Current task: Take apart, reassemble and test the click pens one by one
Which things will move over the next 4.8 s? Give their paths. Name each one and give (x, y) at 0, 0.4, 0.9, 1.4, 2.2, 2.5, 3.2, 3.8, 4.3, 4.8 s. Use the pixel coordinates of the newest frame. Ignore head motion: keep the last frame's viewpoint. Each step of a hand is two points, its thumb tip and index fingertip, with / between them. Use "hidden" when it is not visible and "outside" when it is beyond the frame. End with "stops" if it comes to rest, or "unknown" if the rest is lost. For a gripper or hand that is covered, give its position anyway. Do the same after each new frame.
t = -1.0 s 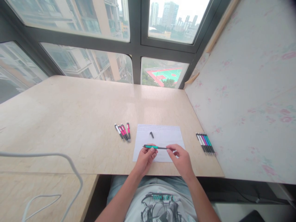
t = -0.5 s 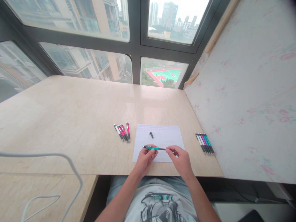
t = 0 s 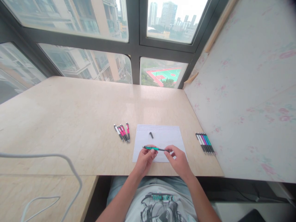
black pen grip sleeve: (152, 136) (152, 136) (152, 136) (152, 136) (152, 136) (152, 136) (175, 149) (163, 149) (161, 149) (160, 148)
silver pen tip cone: (150, 133) (150, 133) (150, 133) (150, 133) (150, 133) (150, 133) (150, 133) (150, 133) (150, 133) (163, 139)
right hand: (165, 151)/(165, 152) (167, 149)/(169, 159) (166, 150)/(165, 155) (167, 148)/(169, 161) (162, 138)/(160, 140) (152, 136)/(153, 131) (179, 150)/(177, 149) (169, 151)/(166, 150) (161, 140)/(160, 139) (150, 137)/(148, 139)

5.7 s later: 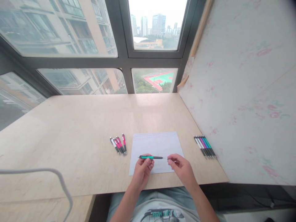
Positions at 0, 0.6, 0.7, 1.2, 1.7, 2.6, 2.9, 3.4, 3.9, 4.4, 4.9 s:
teal click pen: (150, 157) (152, 158) (152, 158) (153, 160) (152, 160) (152, 159) (152, 159) (151, 160) (156, 165) (159, 157) (172, 152)
black pen grip sleeve: (158, 157) (159, 158) (159, 158) (161, 161) (160, 160) (160, 159) (160, 160) (156, 166) (153, 175) (157, 167) (167, 157)
silver pen tip cone: (168, 158) (165, 159) (165, 160) (166, 162) (165, 162) (165, 160) (165, 161) (159, 170) (150, 182) (152, 174) (162, 164)
left hand: (149, 159)/(150, 156) (151, 159)/(151, 157) (151, 159)/(151, 156) (153, 162)/(153, 159) (151, 162)/(151, 159) (151, 160)/(151, 158) (151, 160)/(151, 158) (151, 159)/(152, 157) (157, 165)/(156, 166) (158, 165)/(159, 165) (155, 161)/(158, 162)
right hand: (169, 160)/(168, 159) (166, 160)/(164, 159) (166, 160)/(164, 160) (168, 157)/(166, 155) (166, 160)/(165, 166) (166, 160)/(165, 165) (167, 161)/(167, 166) (161, 168)/(162, 176) (157, 158)/(157, 151) (159, 159)/(164, 143) (172, 150)/(178, 140)

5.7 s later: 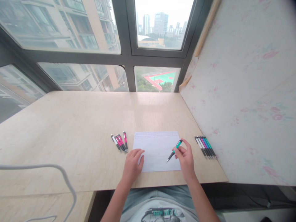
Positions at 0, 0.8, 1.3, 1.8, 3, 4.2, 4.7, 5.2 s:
teal click pen: (175, 150) (173, 151) (177, 145) (169, 136) (167, 137) (174, 142) (175, 148) (170, 151)
black pen grip sleeve: (171, 156) (170, 156) (174, 153) (163, 136) (162, 136) (171, 150) (175, 156) (173, 156)
silver pen tip cone: (167, 161) (167, 161) (172, 158) (159, 135) (159, 136) (170, 154) (175, 162) (177, 161)
right hand: (176, 148)/(181, 140) (174, 149)/(179, 140) (172, 138)/(168, 140) (161, 132)/(160, 137) (161, 133)/(163, 139) (171, 137)/(178, 132) (170, 145)/(177, 136) (177, 149)/(175, 147)

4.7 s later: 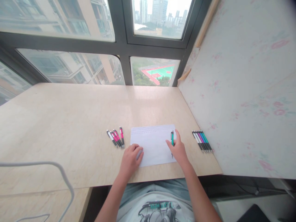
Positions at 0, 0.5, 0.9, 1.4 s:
teal click pen: (173, 143) (167, 146) (167, 146) (192, 143)
right hand: (168, 140)/(174, 131) (174, 144)/(173, 142) (172, 149)/(170, 147) (194, 146)/(193, 145)

